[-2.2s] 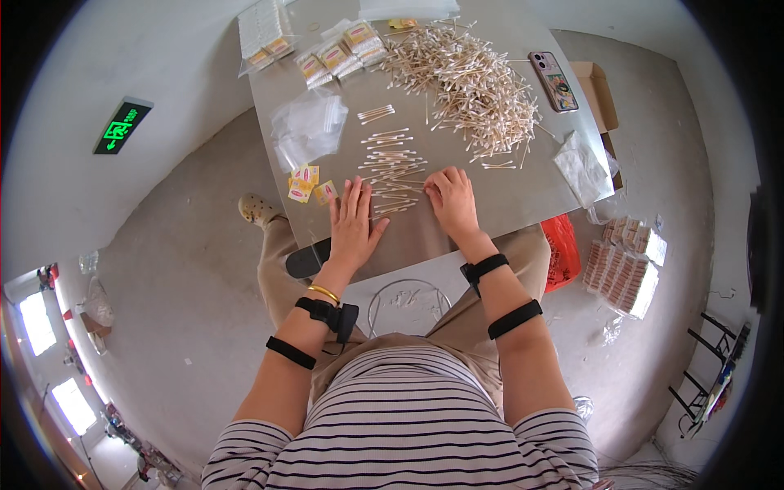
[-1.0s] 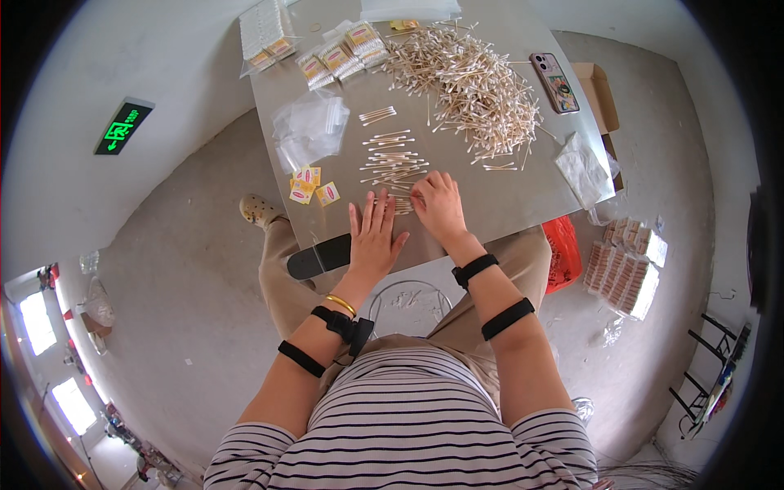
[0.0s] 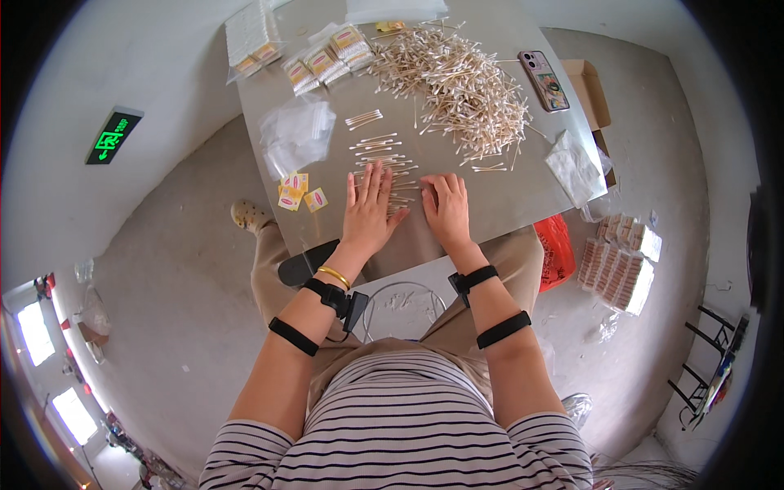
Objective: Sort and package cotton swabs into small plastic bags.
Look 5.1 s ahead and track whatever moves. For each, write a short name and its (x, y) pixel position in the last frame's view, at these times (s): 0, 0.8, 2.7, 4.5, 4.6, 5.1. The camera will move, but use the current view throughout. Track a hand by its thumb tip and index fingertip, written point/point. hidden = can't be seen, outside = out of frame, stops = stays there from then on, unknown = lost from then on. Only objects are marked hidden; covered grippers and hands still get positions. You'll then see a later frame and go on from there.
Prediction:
left hand: (407, 210)/(386, 169) (393, 207)/(374, 172) (361, 225)/(349, 203) (380, 209)/(366, 181) (378, 210)/(368, 185) (369, 196)/(366, 189)
right hand: (426, 193)/(426, 181) (418, 168)/(418, 163) (458, 219)/(457, 205) (416, 197)/(409, 178) (415, 198)/(408, 182) (397, 199)/(400, 196)

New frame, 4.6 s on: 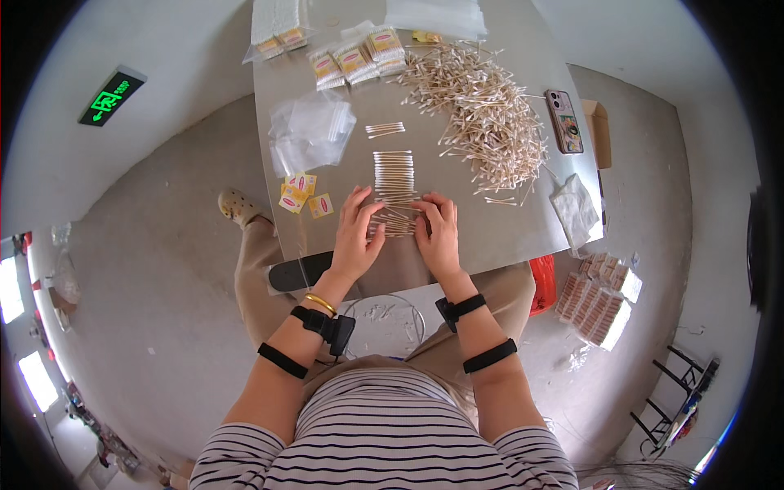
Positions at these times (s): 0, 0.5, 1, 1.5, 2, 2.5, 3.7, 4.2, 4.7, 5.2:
left hand: (383, 225)/(378, 199) (375, 209)/(373, 202) (376, 203)/(374, 198) (376, 204)/(376, 200) (379, 207)/(383, 200) (385, 220)/(363, 181) (405, 236)/(399, 192) (419, 237)/(401, 190) (422, 218)/(400, 173) (408, 153)/(381, 115)
right hand: (422, 218)/(418, 201) (403, 217)/(407, 214) (403, 213)/(405, 212) (407, 211)/(411, 210) (425, 217)/(427, 211) (412, 211)/(417, 180) (442, 226)/(443, 206) stops

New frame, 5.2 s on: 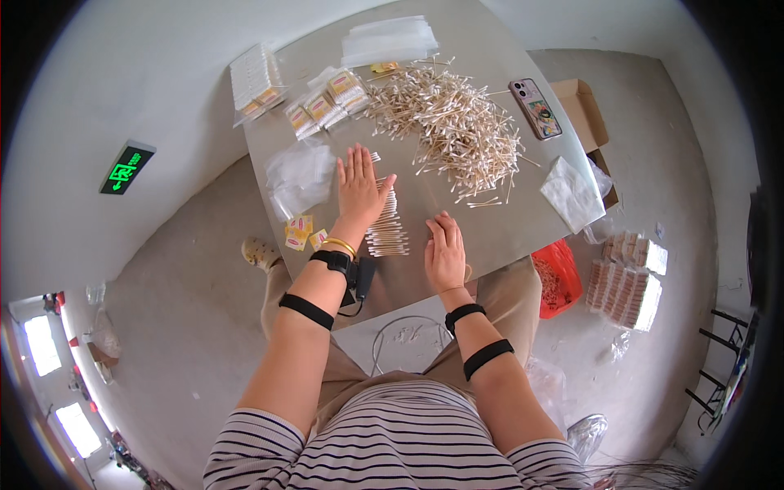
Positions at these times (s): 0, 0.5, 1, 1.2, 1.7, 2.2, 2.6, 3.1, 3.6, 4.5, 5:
single cotton swab: (485, 205) (485, 205) (485, 205) (485, 205) (484, 204) (457, 241) (435, 269) (440, 249) (441, 261) (404, 279) (400, 278)
single cotton swab: hidden hidden (485, 202) (485, 202) (481, 201) (470, 219) (462, 232) hidden hidden hidden hidden
single cotton swab: hidden hidden hidden hidden hidden hidden hidden hidden hidden (470, 215) (445, 225)
left hand: (395, 178)/(364, 149) (402, 198)/(376, 165) (402, 204)/(377, 169) unknown
right hand: (434, 242)/(431, 222) (433, 241)/(433, 221) (432, 242)/(433, 222) (430, 241)/(431, 222) (489, 215)/(490, 198) (474, 221)/(475, 219) (472, 245)/(473, 243) (531, 249)/(534, 244) (474, 192)/(477, 179) (475, 212)/(480, 208) (463, 221)/(464, 219)

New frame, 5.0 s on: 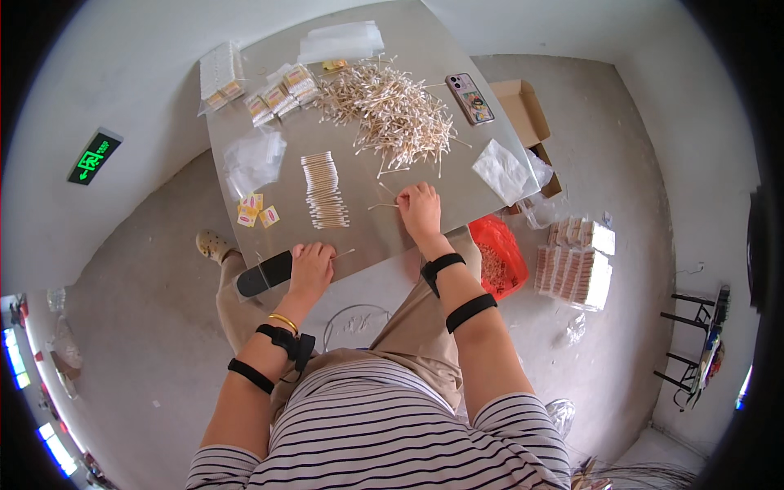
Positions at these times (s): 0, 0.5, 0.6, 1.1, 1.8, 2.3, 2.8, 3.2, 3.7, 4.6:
single cotton swab: (342, 254) (341, 253) (339, 254) (337, 237) hidden hidden hidden hidden hidden hidden
single cotton swab: (383, 205) (372, 227) (421, 229) hidden hidden hidden hidden hidden hidden hidden
single cotton swab: (388, 190) (388, 190) (388, 190) (388, 190) (380, 179) (375, 183) (330, 238) (328, 243) (334, 241) (341, 240)
single cotton swab: hidden (418, 201) (418, 201) (417, 198) (394, 187) (398, 201) (359, 248) (332, 232) (342, 232) hidden
left hand: (328, 262)/(331, 258) (327, 263)/(330, 258) (326, 263)/(329, 258) (322, 246)/(325, 242) (376, 189)/(371, 179) (359, 195)/(357, 195) (319, 250)/(317, 250) (323, 239)/(317, 235) (320, 251)/(315, 248) (333, 248)/(322, 239)
right hand: (400, 200)/(401, 198) (393, 230)/(394, 228) (440, 238)/(442, 236) (420, 201)/(424, 198) (399, 197)/(404, 188) (409, 205)/(411, 205) (372, 244)/(374, 240) (343, 238)/(343, 232) (362, 233)/(362, 228) (364, 235)/(366, 230)

